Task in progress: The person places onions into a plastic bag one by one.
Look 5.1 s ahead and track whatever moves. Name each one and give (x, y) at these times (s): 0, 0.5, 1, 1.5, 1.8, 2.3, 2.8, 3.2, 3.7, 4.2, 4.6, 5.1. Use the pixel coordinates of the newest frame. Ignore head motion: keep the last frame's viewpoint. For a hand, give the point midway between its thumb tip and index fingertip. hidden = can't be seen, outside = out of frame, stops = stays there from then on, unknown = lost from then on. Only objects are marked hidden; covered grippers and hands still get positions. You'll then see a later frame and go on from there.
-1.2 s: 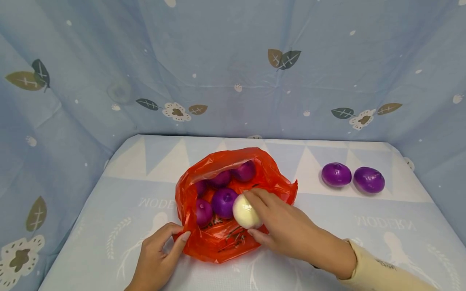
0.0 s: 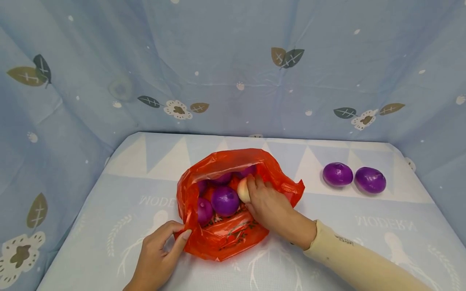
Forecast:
right hand: (246, 192) (244, 190) (239, 201) (262, 212) (301, 200) (332, 168) (331, 169) (334, 174) (334, 175) (334, 176) (337, 175) (338, 181)

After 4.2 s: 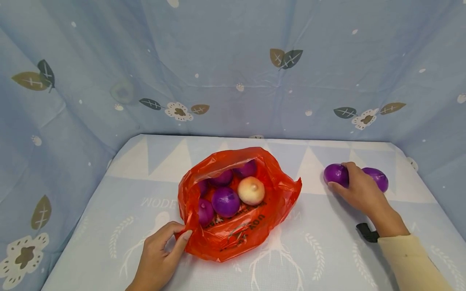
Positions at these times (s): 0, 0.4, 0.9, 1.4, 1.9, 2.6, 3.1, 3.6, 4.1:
purple onion: (339, 175) (340, 175) (341, 178) (329, 187) (299, 196) (231, 224) (222, 229) (218, 236) (220, 235)
right hand: (335, 176) (337, 175) (339, 181) (326, 192) (293, 200) (227, 226) (218, 232) (214, 240) (216, 239)

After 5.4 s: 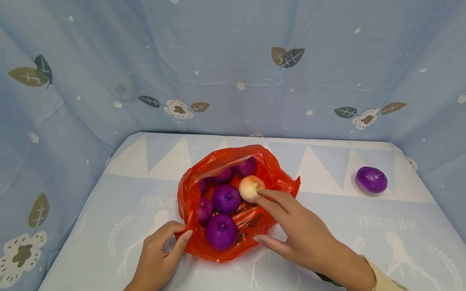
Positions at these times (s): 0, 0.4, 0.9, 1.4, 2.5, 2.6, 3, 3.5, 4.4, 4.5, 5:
purple onion: (371, 179) (371, 179) (371, 179) (371, 179) (372, 179) (372, 179) (372, 179) (372, 179) (356, 184) (350, 186) (311, 198)
right hand: (253, 220) (286, 208) (334, 190) (374, 176) (376, 177) (375, 178) (374, 178) (373, 179) (354, 188) (350, 189) (306, 203)

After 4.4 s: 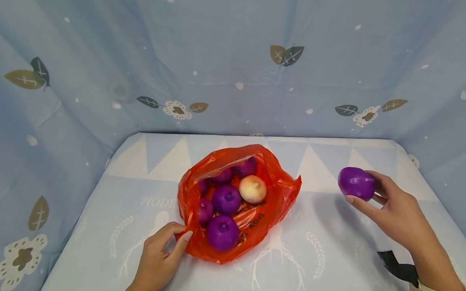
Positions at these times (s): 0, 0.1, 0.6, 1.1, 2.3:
purple onion: (357, 184) (351, 186) (311, 199) (254, 218) hidden
right hand: (356, 187) (351, 188) (306, 203) (252, 219) unknown

